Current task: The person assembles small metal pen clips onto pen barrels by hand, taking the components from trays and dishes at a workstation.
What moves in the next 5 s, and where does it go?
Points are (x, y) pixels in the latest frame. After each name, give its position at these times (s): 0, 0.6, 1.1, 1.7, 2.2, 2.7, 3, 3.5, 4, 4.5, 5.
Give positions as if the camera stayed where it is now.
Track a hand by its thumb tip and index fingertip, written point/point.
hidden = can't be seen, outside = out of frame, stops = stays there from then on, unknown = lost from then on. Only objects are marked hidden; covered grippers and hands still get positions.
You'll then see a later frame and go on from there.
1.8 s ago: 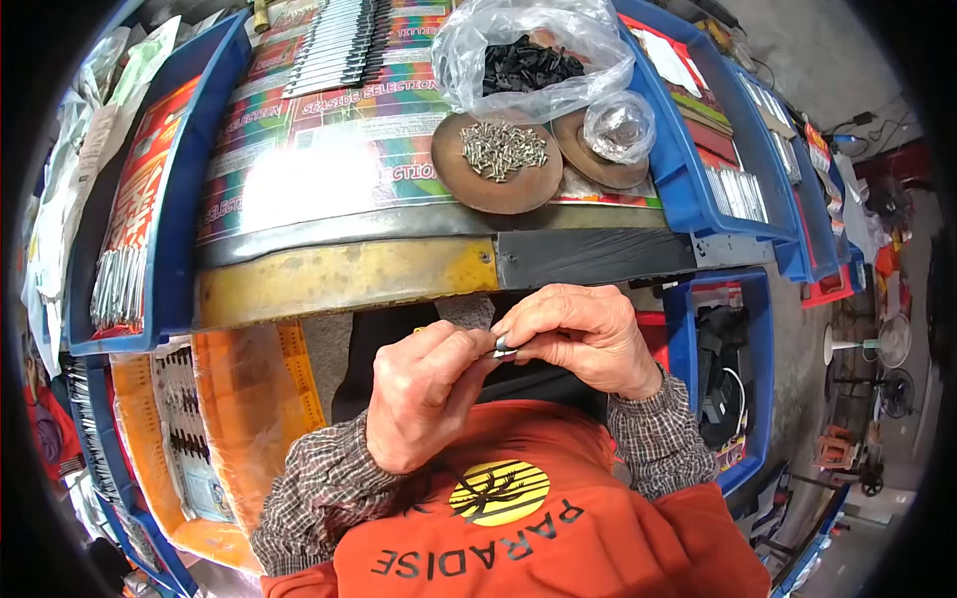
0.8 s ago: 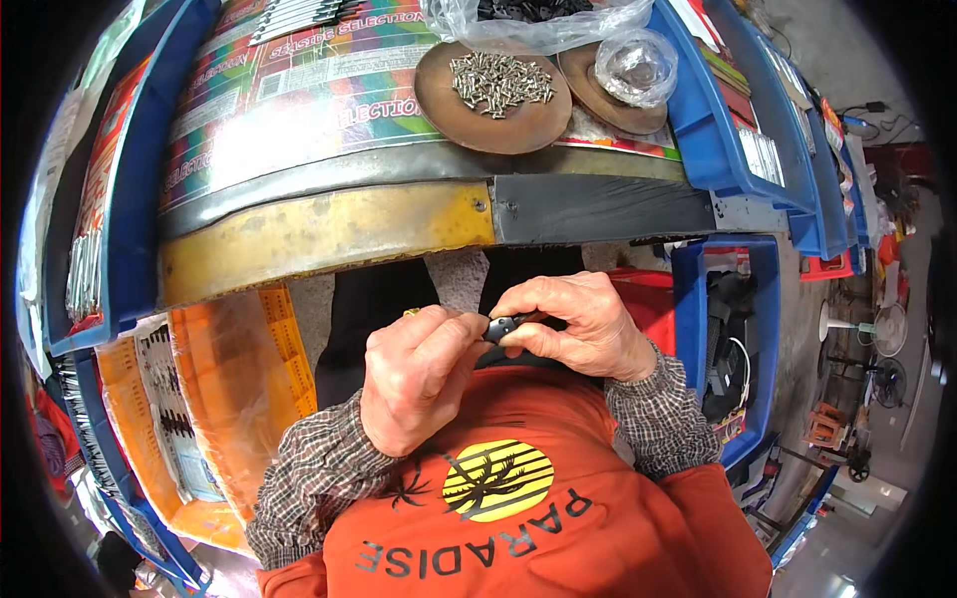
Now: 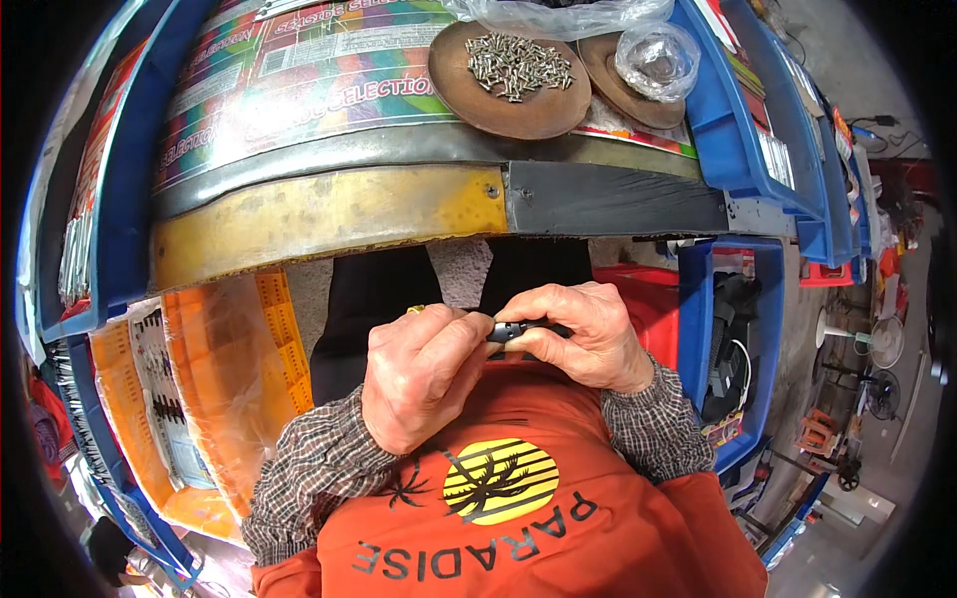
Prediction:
silver pen barrel with black tip: (499, 332) (488, 290) (451, 266) (456, 271) (458, 274) (478, 289) (482, 294) (482, 290) (483, 288) (493, 285) (489, 280)
left hand: (476, 343)/(485, 326) (463, 310)/(468, 286) (430, 285)/(429, 264) (435, 289)/(435, 269) (438, 293)/(438, 272) (458, 316)/(458, 287) (459, 312)/(463, 290) (458, 315)/(462, 292) (453, 314)/(466, 289) (458, 308)/(477, 279) (460, 303)/(470, 275)
right hand: (509, 340)/(506, 317) (560, 222)/(564, 187) (531, 148)/(547, 92) (519, 154)/(541, 106) (543, 152)/(558, 142) (502, 274)/(512, 255) (500, 281)/(507, 267) (500, 282)/(506, 271) (494, 308)/(499, 289) (489, 286)/(477, 289) (488, 277)/(474, 277)

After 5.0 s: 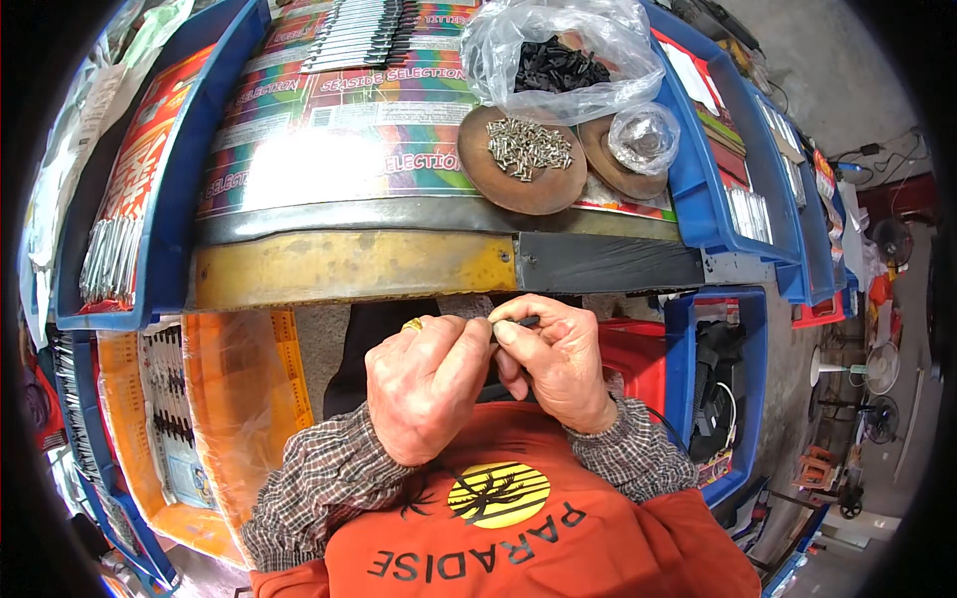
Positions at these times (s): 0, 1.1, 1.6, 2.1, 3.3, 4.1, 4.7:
silver pen barrel with black tip: (496, 329) (453, 304) (456, 311) (457, 316) (471, 327) (488, 328) (483, 326)
left hand: (471, 348)/(482, 324) (435, 323)/(439, 306) (440, 328)/(441, 312) (446, 331)/(443, 317) (456, 346)/(460, 326) (463, 345)/(471, 326) (459, 340)/(471, 319)
right hand: (495, 326)/(483, 326) (516, 223)/(532, 182) (530, 224)/(533, 195) (535, 255)/(540, 242) (494, 339)/(490, 320) (506, 319)/(497, 301) (483, 314)/(481, 309)

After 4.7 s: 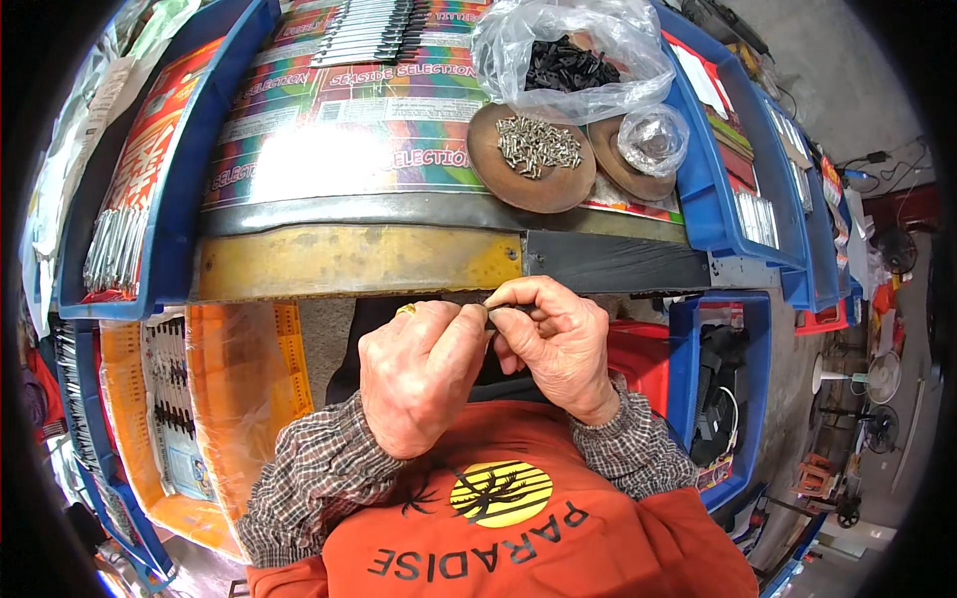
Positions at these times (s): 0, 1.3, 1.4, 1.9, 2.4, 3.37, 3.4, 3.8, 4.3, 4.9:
silver pen barrel with black tip: (490, 323) (405, 171) (369, 130) (379, 73) (378, 71) (354, 69) stops
left hand: (465, 337)/(478, 316) (389, 184)/(394, 152) (354, 142)/(360, 121) (361, 79)/(370, 68) (362, 72)/(368, 66) (171, 216)/(174, 199) (171, 216)/(174, 200) (149, 223)/(140, 223) (137, 214)/(132, 210) (129, 198)/(132, 186)
right hand: (490, 311)/(488, 306) (542, 272)/(547, 226) (537, 268)/(538, 233) (530, 282)/(529, 254) (540, 281)/(536, 260) (554, 271)/(547, 260) (557, 272)/(550, 260) (634, 270)/(630, 265) (739, 185)/(734, 183) (711, 188)/(715, 175)

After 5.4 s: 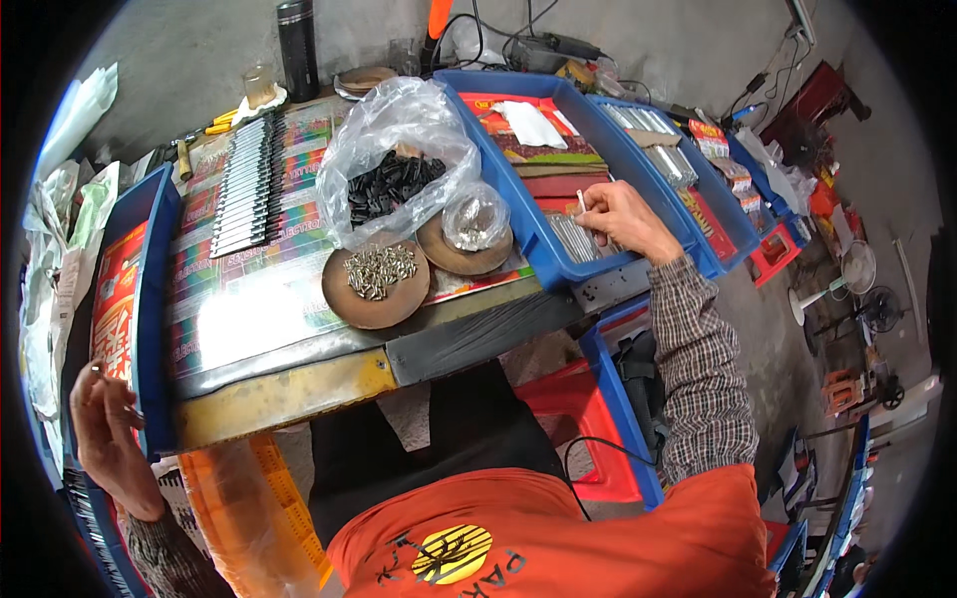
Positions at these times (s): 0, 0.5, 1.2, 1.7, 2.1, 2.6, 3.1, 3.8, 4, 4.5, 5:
slim silver metal barrel piece: (97, 366) (305, 392) (383, 416) (386, 420) (390, 420) (391, 418) (405, 426) (377, 405) (370, 404) (362, 402) (359, 407)
flat silver metal clip piece: (583, 206) (536, 310) (403, 428) (398, 428) (400, 425) (400, 420) (410, 421) (382, 401) (373, 401) (365, 399) (362, 404)
left hand: (106, 386)/(96, 361) (317, 423)/(317, 412) (384, 427)/(387, 420) (383, 427)/(392, 420) (389, 427)/(397, 418) (390, 425)/(398, 420) (408, 438)/(403, 423) (372, 417)/(367, 404) (364, 415)/(359, 405) (358, 416)/(351, 403) (353, 419)/(348, 409)
right hand: (579, 218)/(589, 223) (522, 317)/(514, 303) (401, 444)/(375, 394) (397, 445)/(372, 395) (400, 441)/(375, 395) (400, 442)/(373, 394) (410, 427)/(402, 416) (398, 226)/(399, 220) (381, 204)/(382, 204) (375, 209)/(380, 201) (388, 222)/(388, 206)

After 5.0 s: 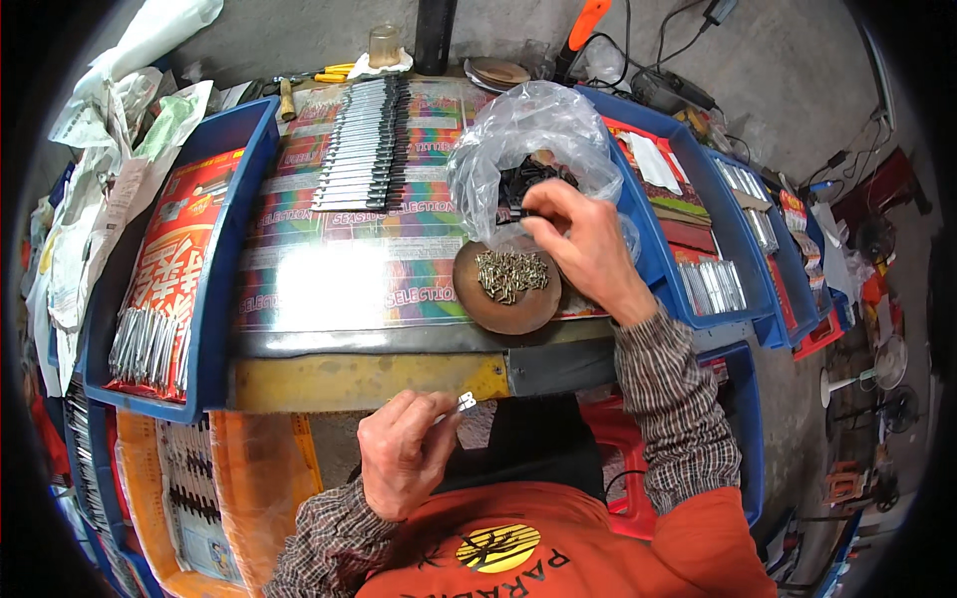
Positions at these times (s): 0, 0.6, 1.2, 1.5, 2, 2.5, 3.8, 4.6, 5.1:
slim silver metal barrel piece: (461, 404) (495, 423) (499, 433) (498, 440) (497, 455) (498, 464) (495, 443) (454, 419) (463, 424)
flat silver metal clip piece: (465, 401) (499, 421) (503, 433) (500, 440) (499, 454) (500, 462) (497, 441) (457, 417) (466, 423)
black plastic tip: (525, 214) (522, 404) (510, 418) (506, 432) (507, 447) (510, 458) (506, 439) (466, 413) (474, 418)
left hand: (449, 414)/(450, 404) (480, 438)/(484, 422) (480, 443)/(487, 430) (486, 450)/(487, 440) (486, 464)/(488, 449) (487, 471)/(491, 458) (482, 454)/(486, 439) (446, 428)/(446, 417) (452, 436)/(453, 423)
right hand: (528, 223)/(530, 207) (534, 404)/(521, 384) (521, 414)/(507, 402) (518, 423)/(501, 415) (509, 454)/(498, 438) (508, 467)/(503, 445) (514, 443)/(508, 419) (509, 340)/(519, 294) (526, 325)/(526, 316)

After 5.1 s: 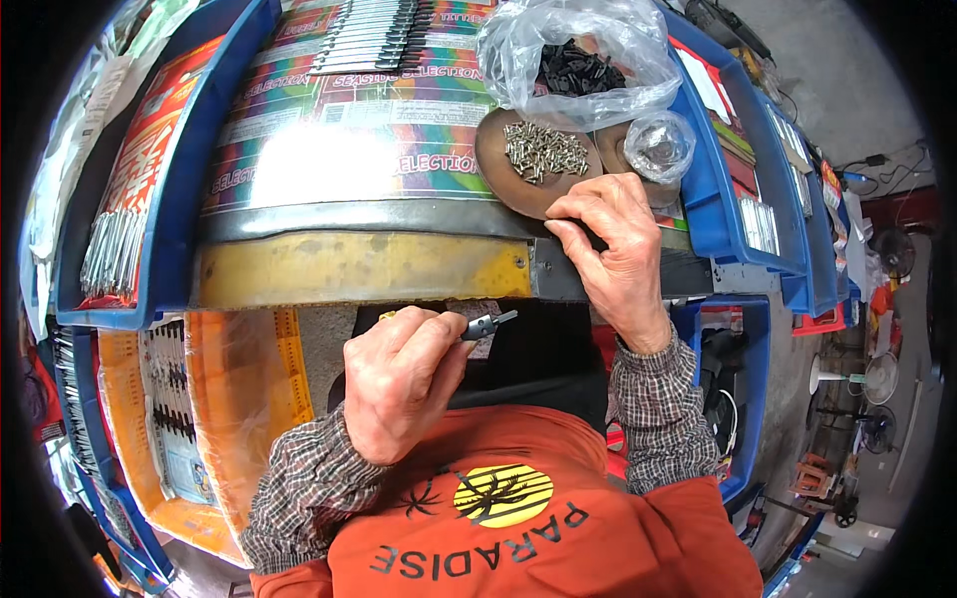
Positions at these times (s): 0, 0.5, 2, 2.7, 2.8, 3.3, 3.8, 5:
slim silver metal barrel piece: (470, 332) (489, 352) (506, 355) (474, 325) (464, 322) (465, 320) (467, 328) (479, 332)
flat silver metal clip piece: (473, 330) (491, 350) hidden (475, 325) (466, 322) (467, 320) (468, 326) hidden
black plastic tip: (483, 326) (497, 349) (510, 352) (487, 321) (477, 317) (478, 315) (479, 323) (482, 331)
left hand: (454, 346)/(457, 330) (476, 369)/(478, 347) (485, 369)/(495, 343) (459, 337)/(466, 321) (449, 333)/(454, 319) (448, 332)/(454, 316) (453, 340)/(455, 326) (461, 348)/(466, 330)
right hand: (557, 222)/(560, 211) (507, 345)/(513, 330) (514, 337)/(514, 335) (546, 215)/(560, 177) (533, 221)/(551, 174) (527, 226)/(549, 188) (545, 230)/(555, 225) (494, 348)/(494, 329)

